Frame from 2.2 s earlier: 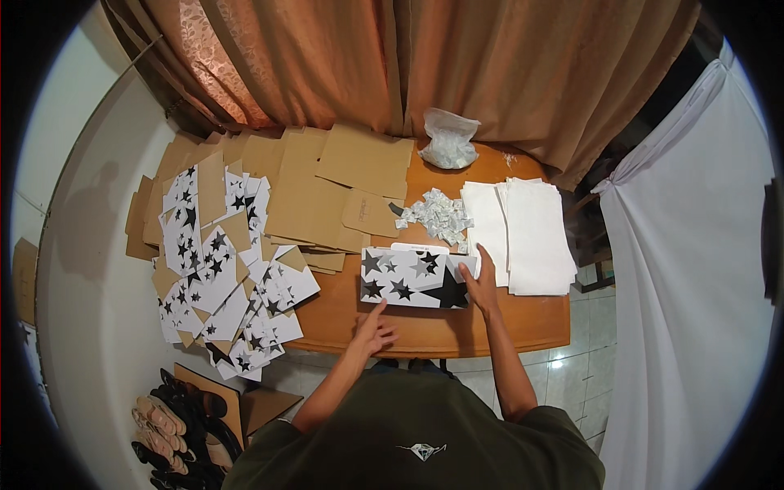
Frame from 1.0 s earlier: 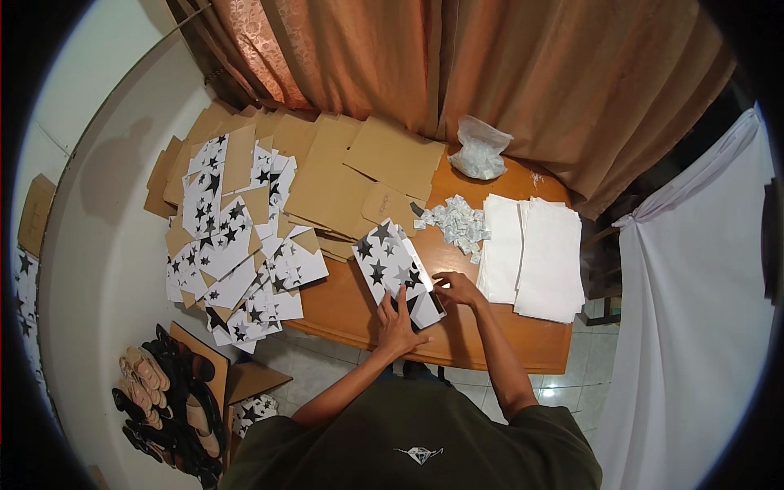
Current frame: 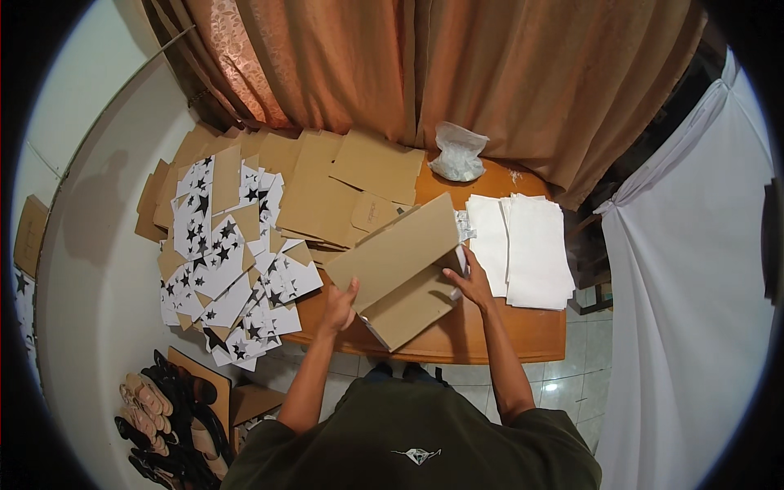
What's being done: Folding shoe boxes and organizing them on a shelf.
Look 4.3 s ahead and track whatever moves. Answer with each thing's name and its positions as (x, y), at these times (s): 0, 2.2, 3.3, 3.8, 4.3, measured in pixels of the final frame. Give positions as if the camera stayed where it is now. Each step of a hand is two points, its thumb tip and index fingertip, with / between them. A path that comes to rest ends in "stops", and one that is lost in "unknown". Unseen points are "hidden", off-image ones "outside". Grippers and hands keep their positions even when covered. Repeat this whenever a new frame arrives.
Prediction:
star-patterned shoe box: (404, 284) (410, 276) (407, 265) (409, 267) (429, 262)
left hand: (353, 277)/(356, 265) (372, 294)/(368, 291) (389, 202)/(389, 184) (391, 204)/(396, 184) (458, 236)/(456, 211)
right hand: (450, 265)/(465, 245) (439, 302)/(442, 299) (432, 228)/(445, 197) (440, 219)/(446, 196) (479, 257)/(493, 238)

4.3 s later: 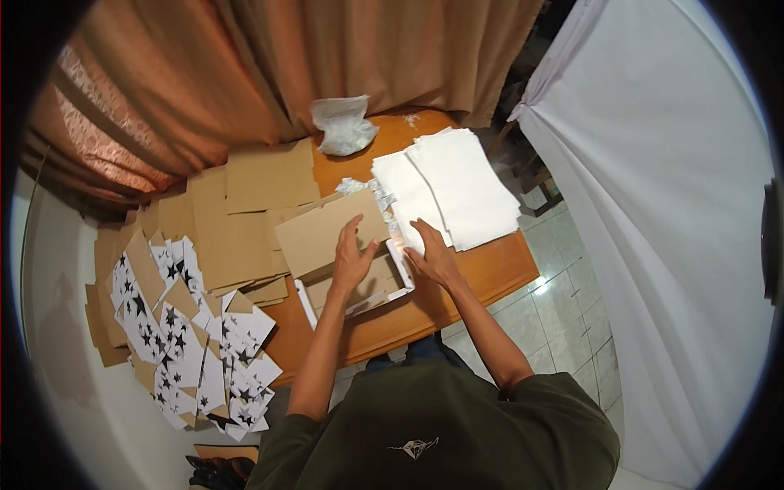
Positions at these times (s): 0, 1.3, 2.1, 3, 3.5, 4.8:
white tissue paper sheet: (467, 187) (492, 173) (496, 156) (394, 327) (346, 311) (339, 288)
left hand: (374, 241)/(360, 215) (481, 187)/(467, 180) (504, 151)/(493, 150) (349, 365)/(331, 355) (300, 351)/(299, 349) (322, 303)/(323, 285)
right hand: (408, 248)/(414, 221) (516, 176)/(521, 162) (532, 169)/(533, 198) (453, 312)/(442, 291) (394, 289)/(396, 272) (354, 287)/(345, 276)

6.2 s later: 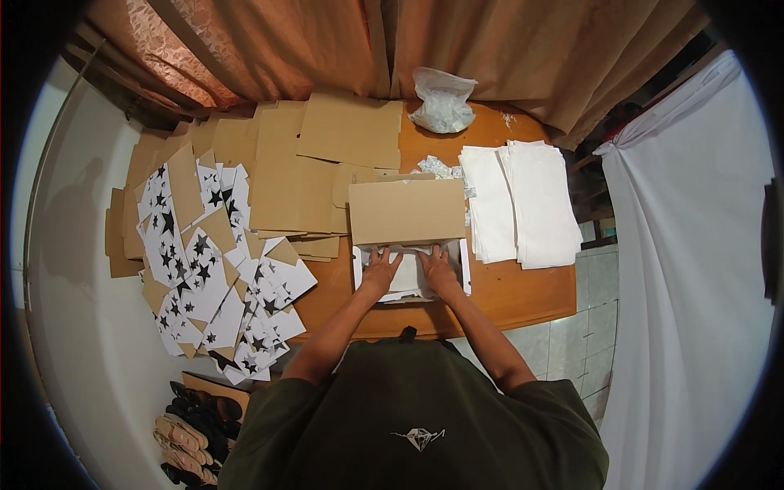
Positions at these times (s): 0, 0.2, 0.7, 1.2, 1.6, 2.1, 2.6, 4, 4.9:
small silica gel packet: hidden hidden hidden hidden hidden hidden (505, 213) (510, 224) (413, 274)
left hand: (380, 282)/(399, 253) (380, 281)/(400, 254) (387, 288)/(397, 267) (381, 287)/(391, 269) (437, 280)/(431, 252) (524, 264)/(512, 244) (527, 211)/(513, 204) (531, 220)/(523, 212) (418, 285)/(403, 267)
right hand: (428, 269)/(421, 252) (426, 268)/(419, 253) (421, 282)/(409, 270) (419, 284)/(405, 268) (463, 277)/(463, 258) (528, 258)/(526, 244) (528, 208)/(525, 198) (536, 217)/(531, 218) (418, 282)/(418, 270)

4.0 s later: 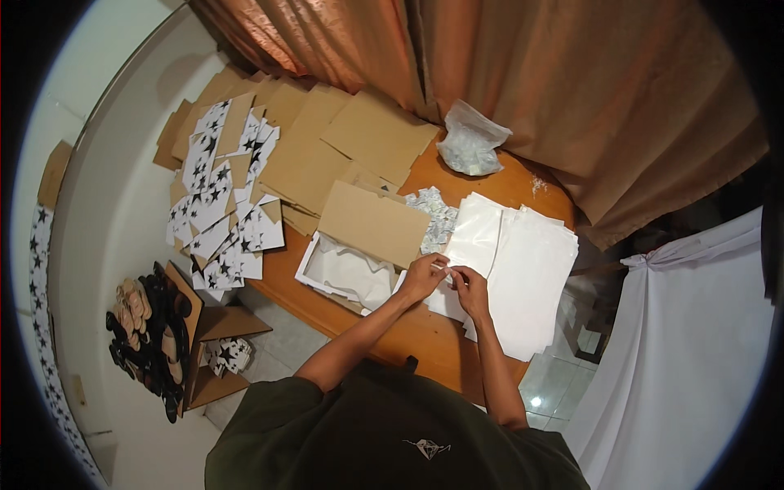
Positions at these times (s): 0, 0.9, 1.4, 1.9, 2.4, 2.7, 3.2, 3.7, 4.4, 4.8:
star-patterned shoe box: (359, 255) (359, 255) (346, 244) (351, 244) (337, 251) (331, 263) (340, 263) (344, 259) stops
small silica gel packet: (446, 269) (336, 265) (332, 251) (332, 251) (332, 251) hidden hidden hidden hidden hidden
left hand: (446, 269)/(443, 259) (312, 268)/(314, 249) (308, 184)/(313, 173) (334, 168)/(341, 162) (292, 204)/(297, 201) (275, 248)/(281, 240) (280, 281)/(285, 274) (286, 278)/(292, 274) (293, 284)/(295, 275) (298, 279)/(300, 275)
right hand: (453, 270)/(451, 268) (318, 267)/(326, 259) (324, 206)/(332, 198) (352, 174)/(353, 173) (307, 212)/(311, 209) (290, 259)/(294, 250) (297, 295)/(297, 286) (307, 294)/(304, 284) stops

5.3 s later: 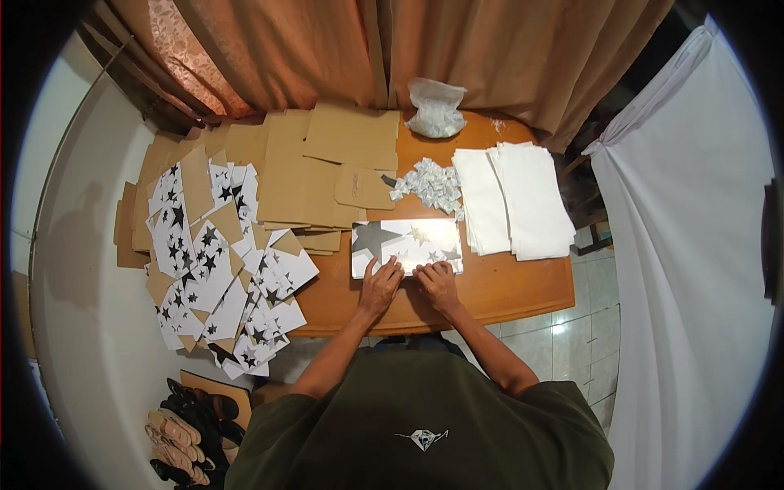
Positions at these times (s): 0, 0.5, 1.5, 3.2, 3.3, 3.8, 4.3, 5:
star-patterned shoe box: (407, 247) (421, 250) (524, 298) hidden hidden hidden hidden hidden
left hand: (401, 277)/(401, 273) (444, 288)/(438, 286) (516, 331)/(485, 336) unknown
right hand: (418, 281)/(417, 272) (469, 232)/(470, 221) (535, 287)/(522, 254) unknown

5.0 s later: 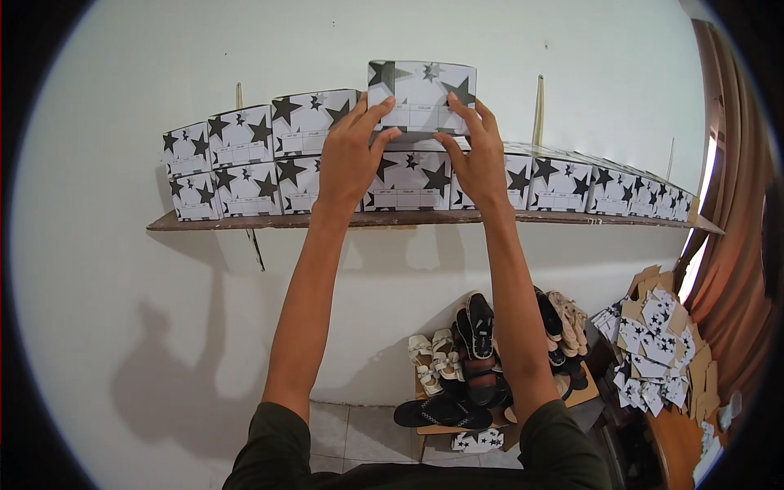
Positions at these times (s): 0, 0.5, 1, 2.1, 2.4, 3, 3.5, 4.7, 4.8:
star-patterned shoe box: (421, 100) (410, 119) (413, 112) hidden hidden hidden hidden hidden hidden
left hand: (397, 130)/(391, 101) (397, 160)/(401, 134) (417, 226)/(403, 181) (678, 422)/(675, 409) (695, 390)/(690, 382) (704, 329)/(699, 325) (698, 318)/(693, 316) (681, 295)/(676, 293) (687, 295)/(681, 292)
right hand: (440, 133)/(452, 95) (427, 160)/(438, 132) (470, 225)/(496, 179) (693, 436)/(700, 424) (706, 403)/(711, 394) (714, 339)/(715, 334) (706, 321)/(705, 318) (689, 299)/(690, 298) (694, 300)/(695, 299)

